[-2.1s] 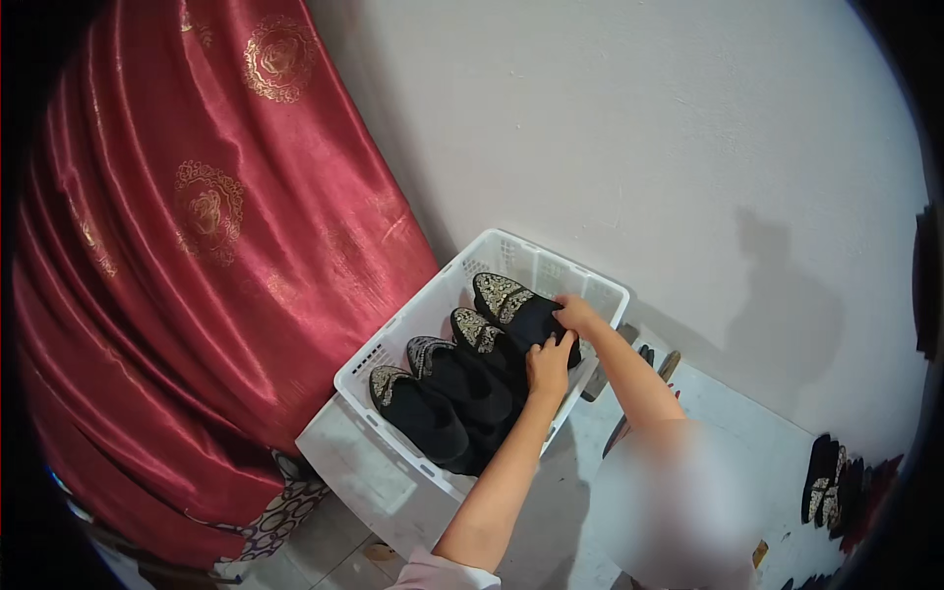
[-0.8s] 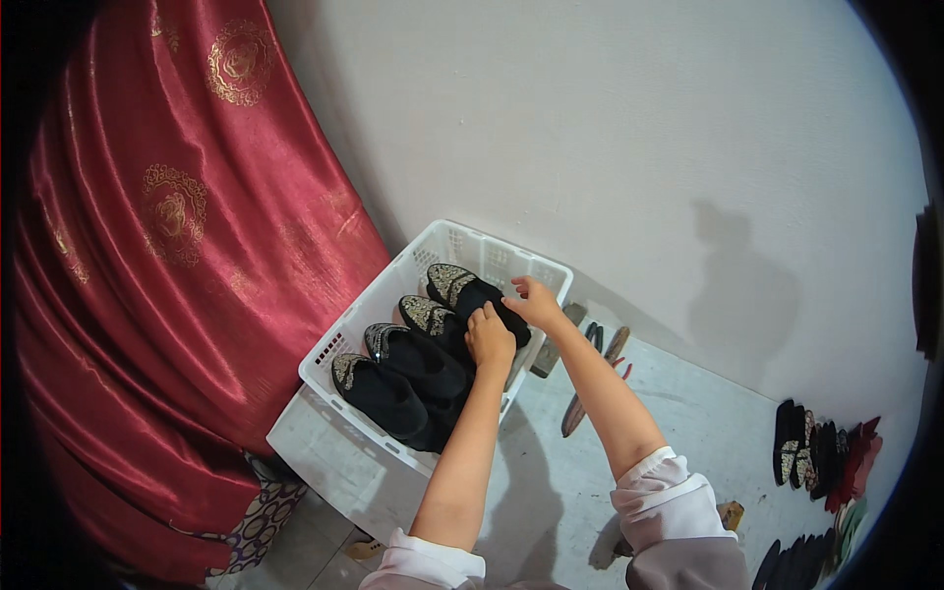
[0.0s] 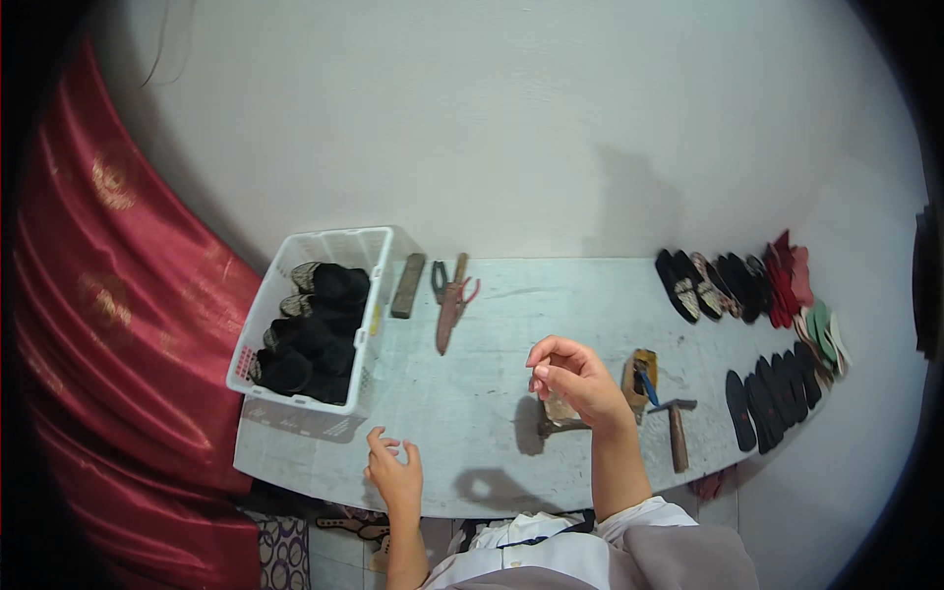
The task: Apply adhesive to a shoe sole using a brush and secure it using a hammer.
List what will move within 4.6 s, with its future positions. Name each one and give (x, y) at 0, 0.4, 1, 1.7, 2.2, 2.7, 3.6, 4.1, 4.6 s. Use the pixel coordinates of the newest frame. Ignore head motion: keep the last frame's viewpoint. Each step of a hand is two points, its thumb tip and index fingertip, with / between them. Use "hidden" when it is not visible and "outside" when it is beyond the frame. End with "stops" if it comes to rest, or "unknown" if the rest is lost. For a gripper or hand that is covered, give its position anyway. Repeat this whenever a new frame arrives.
black embroidered loafer without outsole: (677, 285) (677, 285) (677, 285) (677, 285) (677, 282) (676, 292) (648, 267) (548, 404) (579, 397)
left hand: (409, 446)/(385, 429) (455, 446)/(448, 442) (555, 418)/(553, 414) (503, 414)/(503, 409) (477, 437)/(475, 432) (489, 441)/(488, 435) (501, 461)/(494, 456) (494, 410)/(482, 385) (555, 361)/(551, 345)
right hand: (537, 370)/(531, 364) (607, 422)/(607, 417) (685, 357)/(685, 355) (683, 319)/(698, 303) (681, 322)/(692, 304) (670, 324)/(687, 314) (662, 320)/(654, 299) (591, 434)/(599, 414) (588, 369)/(569, 371)

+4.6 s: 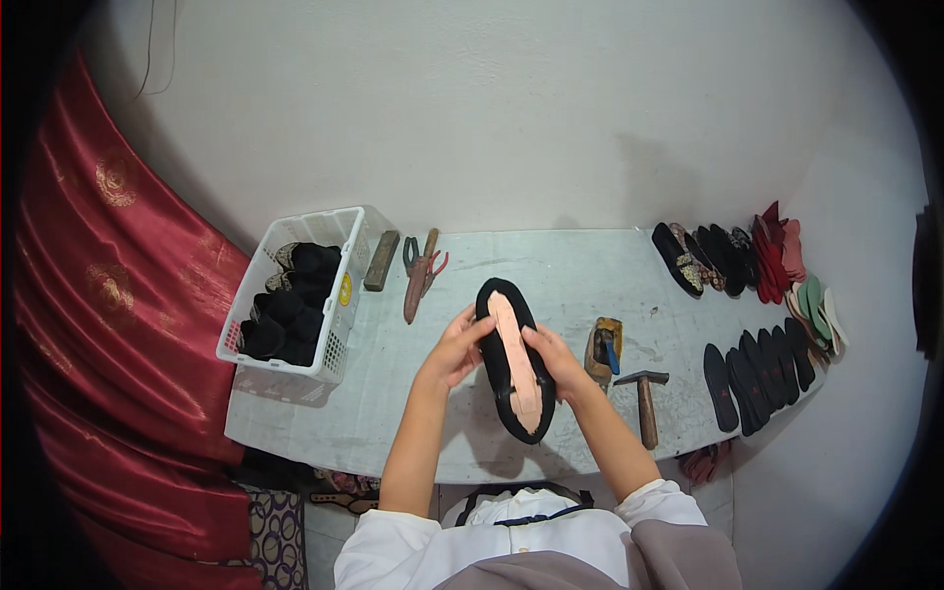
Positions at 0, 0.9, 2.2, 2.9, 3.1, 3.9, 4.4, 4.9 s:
black embroidered loafer without outsole: (515, 358) (510, 378) (504, 380) (502, 379) (504, 377) (519, 374) (527, 322) (527, 322)
left hand: (491, 322)/(494, 308) (491, 327)/(498, 339) (487, 377)/(494, 367) (486, 378)/(492, 369) (484, 375)/(490, 366) (509, 373)/(506, 350) (637, 400)/(642, 380) (613, 402)/(618, 385)
right hand: (526, 331)/(513, 334) (526, 341)/(511, 352) (528, 355)/(513, 359) (527, 361)/(518, 365) (528, 363)/(520, 363) (559, 400)/(565, 371) (707, 406)/(722, 393) (725, 407)/(732, 405)

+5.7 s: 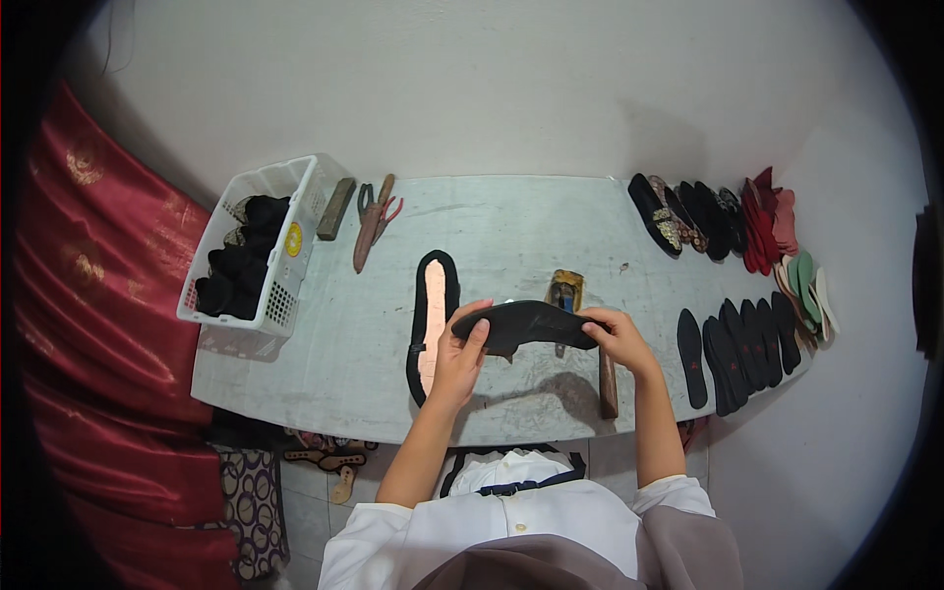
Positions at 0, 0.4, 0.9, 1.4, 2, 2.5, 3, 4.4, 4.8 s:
black rubber sole: (528, 324) (482, 314) (444, 331) (447, 332) (448, 328) (458, 329) (464, 328) (451, 341) (450, 345)
blue-handled glue brush: (566, 296) (566, 296) (566, 296) (573, 312) (568, 277) (453, 335) (451, 343) (467, 324) (459, 341)
left hand: (486, 324)/(489, 304) (437, 328)/(435, 288) (375, 330)/(452, 291) (386, 323)/(461, 293) (388, 320)/(464, 293) (400, 315)/(477, 296) (410, 318)/(479, 305) (389, 332)/(472, 310) (390, 335)/(467, 312)
right hand: (581, 331)/(576, 323) (543, 314)/(537, 302) (556, 339)/(567, 306) (570, 320)/(571, 307) (579, 302)/(586, 287) (491, 377)/(485, 357) (496, 381)/(491, 360) (492, 381)/(492, 356) (490, 399)/(482, 383)

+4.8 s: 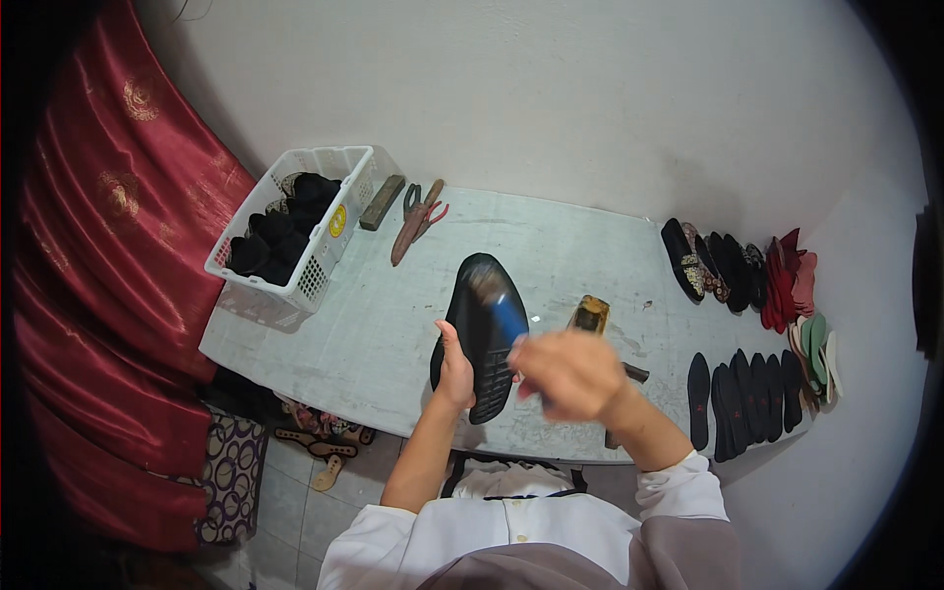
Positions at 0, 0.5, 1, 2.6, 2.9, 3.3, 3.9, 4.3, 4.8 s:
blue-handled glue brush: (510, 320) (521, 313) (510, 325) (508, 307) (498, 345) (501, 344) (513, 347) (515, 346) (531, 330)
right hand: (520, 389)/(519, 369) (529, 384)/(528, 357) (532, 393)/(525, 372) (528, 374)/(536, 347) (516, 405)/(517, 379) (516, 413)/(516, 385) (541, 400)/(540, 377) (537, 417)/(531, 398) (538, 405)/(540, 382)

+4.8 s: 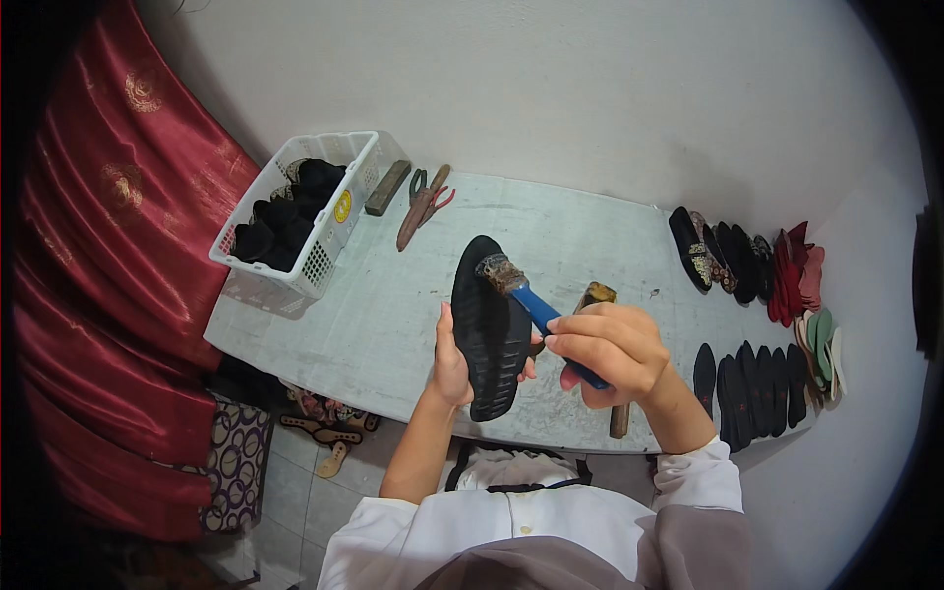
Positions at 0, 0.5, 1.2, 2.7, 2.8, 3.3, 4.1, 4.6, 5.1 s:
black rubber sole: (490, 329) (494, 327) (469, 328) (480, 330) (475, 329) (469, 336) (467, 325) stops
blue-handled glue brush: (540, 313) (516, 365) (531, 328) (523, 320) (521, 345) (544, 354) (494, 394) (516, 378) (540, 345)
left hand: (432, 301)/(520, 311) (439, 307)/(520, 315) (412, 309)/(499, 310) (407, 317)/(492, 305) (404, 319)/(487, 304) (414, 322)/(497, 323) (413, 316)/(498, 310) (401, 324)/(487, 301) (400, 322)/(486, 295)
right hand: (545, 390)/(548, 366) (548, 413)/(551, 396) (552, 366)/(554, 344) (542, 346)/(550, 340) (540, 353)/(547, 346) (566, 342)/(570, 341) (516, 418)/(517, 409) (545, 383)/(543, 378) (560, 359)/(562, 353)

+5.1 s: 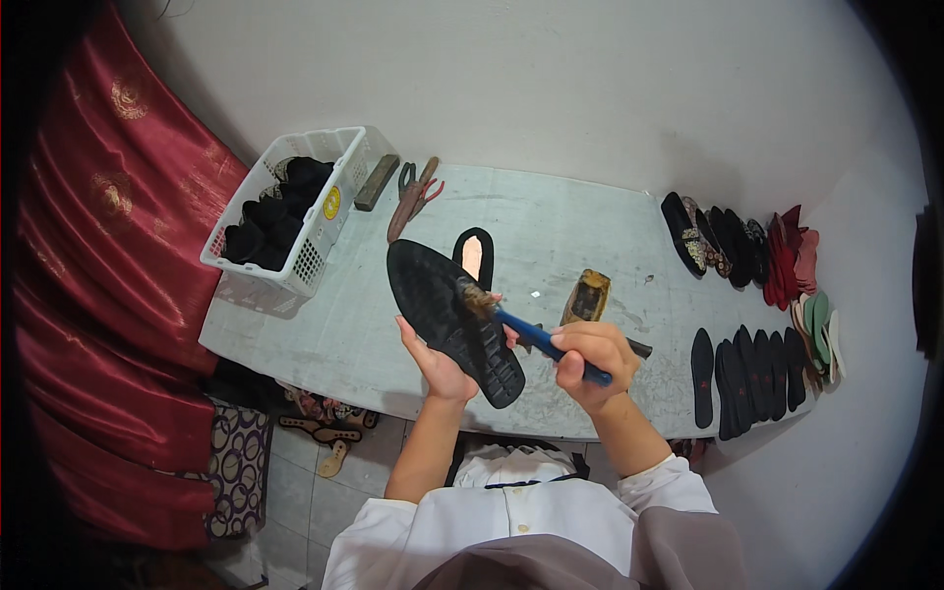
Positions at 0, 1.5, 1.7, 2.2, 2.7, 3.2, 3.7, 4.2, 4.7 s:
blue-handled glue brush: (533, 335) (618, 297) (608, 293) (502, 351) (483, 365) (503, 344) (537, 317) (521, 356) (511, 330)
left hand: (390, 318)/(476, 287) (416, 315)/(480, 293) (415, 317)/(483, 304) (410, 319)/(481, 308) (409, 321)/(480, 311) (415, 321)/(479, 311) (406, 325)/(477, 308) stops
right hand: (554, 349)/(556, 343) (617, 298)/(621, 296) (619, 310)/(626, 301) (521, 400)/(530, 367) (513, 404)/(519, 373) (530, 382)/(539, 355) (551, 357)/(565, 340) (539, 361)/(541, 359) (525, 364)/(534, 355)

